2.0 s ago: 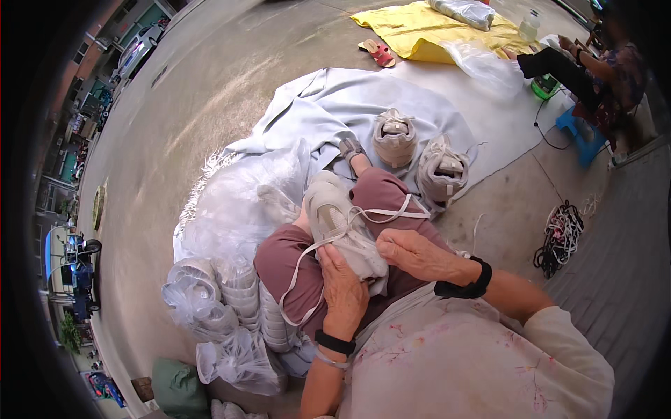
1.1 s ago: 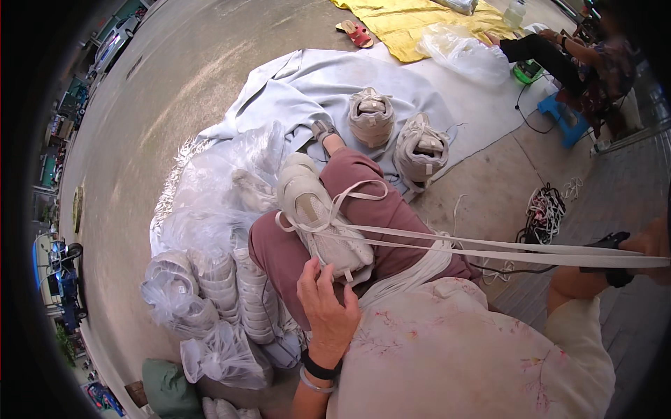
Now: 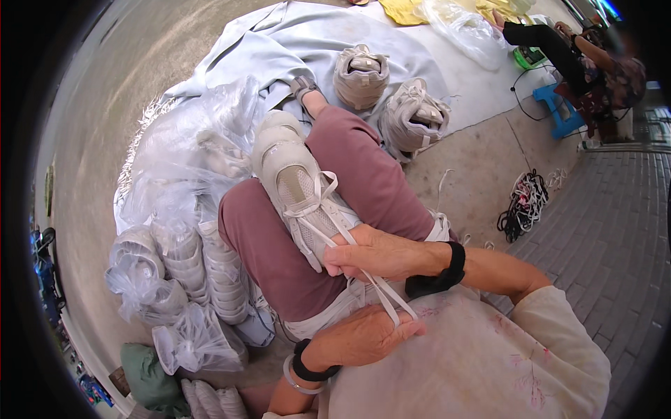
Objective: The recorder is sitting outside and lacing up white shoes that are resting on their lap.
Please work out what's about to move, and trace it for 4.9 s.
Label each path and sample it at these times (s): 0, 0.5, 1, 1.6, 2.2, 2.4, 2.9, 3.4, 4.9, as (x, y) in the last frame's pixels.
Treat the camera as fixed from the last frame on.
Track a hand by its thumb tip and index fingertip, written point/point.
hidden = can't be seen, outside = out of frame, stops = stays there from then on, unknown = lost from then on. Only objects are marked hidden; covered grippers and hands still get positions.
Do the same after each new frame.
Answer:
white shoelace: (335, 236) (331, 239) (323, 230) (293, 227) (311, 282) (333, 266) (310, 268) (342, 240) (314, 201)
left hand: (415, 329)/(412, 331) (314, 233)/(334, 240) (324, 243)/(335, 250) (272, 254)/(294, 265) (264, 270)/(258, 255) (246, 261)/(252, 247) (287, 274)/(292, 285) (369, 296)/(367, 311) (290, 211)/(286, 214)
right hand: (328, 258)/(340, 281) (353, 327)/(363, 318) (345, 207)/(343, 188) (342, 214)/(342, 201) (439, 143)/(436, 137) (572, 116)/(559, 107) (415, 270)/(406, 258) (322, 226)/(312, 237) (338, 211)/(342, 204)

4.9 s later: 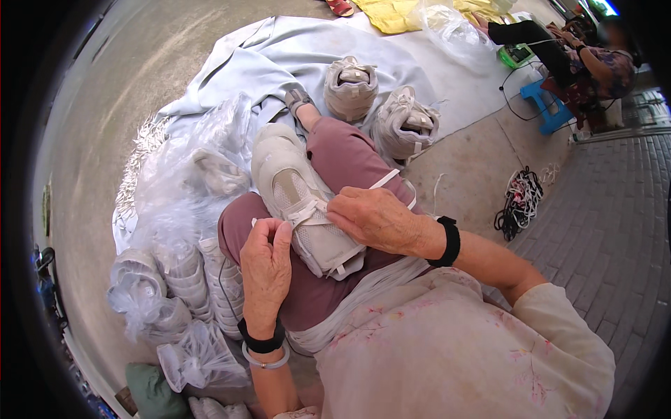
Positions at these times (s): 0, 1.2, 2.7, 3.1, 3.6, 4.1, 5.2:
white shoelace: (309, 213) (314, 214) (324, 212) (324, 211) (309, 216) (315, 213) (303, 216)
left hand: (286, 224)/(282, 227) (281, 246)/(292, 230) (286, 249)/(284, 241) (277, 249)/(277, 236) (276, 266)/(278, 255) (282, 249)/(284, 246) (278, 229)/(285, 231)
right hand: (333, 221)/(336, 213) (344, 200)/(350, 194) (406, 200)/(401, 195) (373, 230)/(363, 224) (348, 217)/(346, 208) (356, 188)/(355, 185) (337, 198)/(331, 194)

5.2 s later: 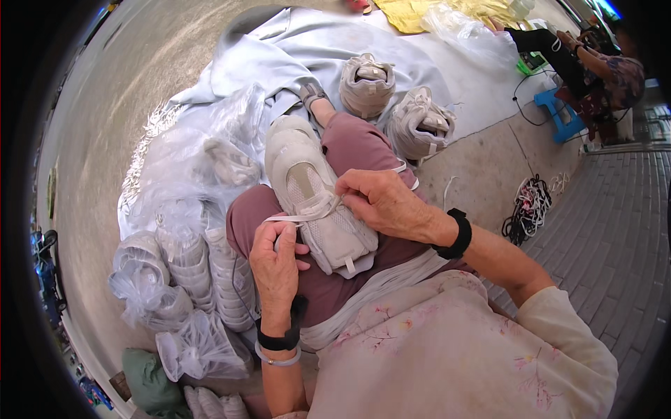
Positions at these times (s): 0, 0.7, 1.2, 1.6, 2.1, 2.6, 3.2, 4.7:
white sneaker: (315, 196) (315, 196) (313, 192) (314, 196) (309, 189) (306, 181) (303, 180) (323, 200)
white shoelace: (315, 212) (317, 208) (315, 204) (322, 207) (319, 204) (323, 203) (315, 198) (345, 226)
left hand: (287, 224)/(294, 226) (299, 228)/(289, 221) (296, 233)/(291, 212) (302, 236)/(299, 219) (313, 233)/(299, 217) (310, 226)/(298, 214) (300, 223)/(297, 214) (433, 319)/(433, 306)
right hand: (350, 195)/(344, 192) (342, 210)/(344, 196) (348, 214)/(343, 202) (352, 229)/(345, 217) (347, 218)/(342, 209) (341, 243)/(328, 231) (317, 226)/(313, 219) (400, 254)/(394, 272)

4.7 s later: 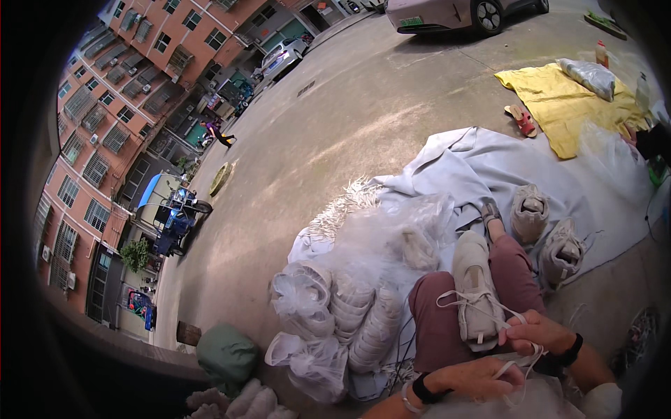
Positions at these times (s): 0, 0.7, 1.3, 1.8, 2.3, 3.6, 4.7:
white sneaker: (476, 290) (476, 290) (469, 281) stops
white shoelace: (482, 304) (485, 330) (470, 325) (467, 325) (463, 325) (476, 300) (480, 301)
left hand: (510, 382)/(516, 379) (500, 333)/(504, 354) (490, 360)/(484, 380) (474, 349)/(474, 373) (463, 371)/(456, 393) (460, 299)/(457, 297) (459, 304)/(459, 301)
right hand: (508, 329)/(500, 341) (517, 381)/(516, 381) (481, 302)/(482, 297) (476, 306)/(478, 301) (486, 310)/(487, 305) (483, 328)/(467, 298) (485, 335)/(489, 333)

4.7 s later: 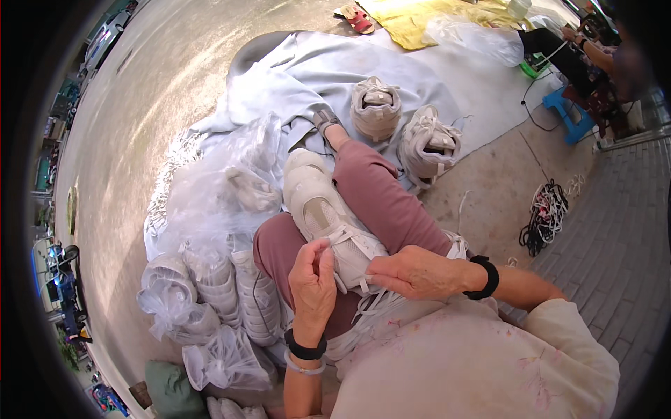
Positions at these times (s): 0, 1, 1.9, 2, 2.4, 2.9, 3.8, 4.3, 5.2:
white shoelace: (351, 241) (357, 254) (339, 245) stops
left hand: (325, 252)/(323, 247) (401, 296)/(409, 302) (205, 404)/(209, 405) (203, 416)/(203, 413) (188, 404)/(183, 394) (318, 288)/(320, 291) (313, 264)/(316, 268) (317, 256)/(316, 259) (328, 276)/(313, 258)
right hand: (377, 285)/(381, 278) (358, 275)/(353, 280) (413, 202)/(421, 213) (418, 208)/(428, 218) (427, 173)/(432, 171) (400, 262)/(394, 253) (389, 265)/(382, 254) (416, 223)/(416, 219) (385, 247)/(386, 242)

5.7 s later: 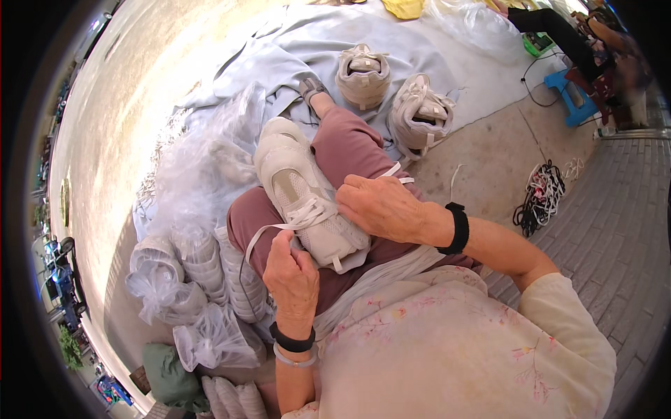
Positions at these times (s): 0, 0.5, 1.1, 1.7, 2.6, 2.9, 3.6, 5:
white sneaker: (306, 196) (307, 195) (302, 192) (300, 187) (290, 180) (300, 178) (299, 193) (299, 193)
white shoelace: (311, 215) (311, 213) (302, 216) (299, 212) (304, 203) (313, 201) (315, 216) (339, 237)
left hand: (291, 248)/(288, 230) (294, 242)/(298, 230) (331, 229)/(332, 231) (329, 221)/(324, 211) (337, 202)/(328, 195) (343, 203)/(337, 200) (376, 352)/(383, 343) (360, 296)/(372, 300)
right hand: (344, 207)/(350, 203) (342, 206)/(350, 201) (347, 209)/(346, 202) (346, 213)/(340, 202) (358, 210)/(339, 196) (367, 211)/(347, 197) (342, 292)/(336, 284) (368, 291)/(367, 279)

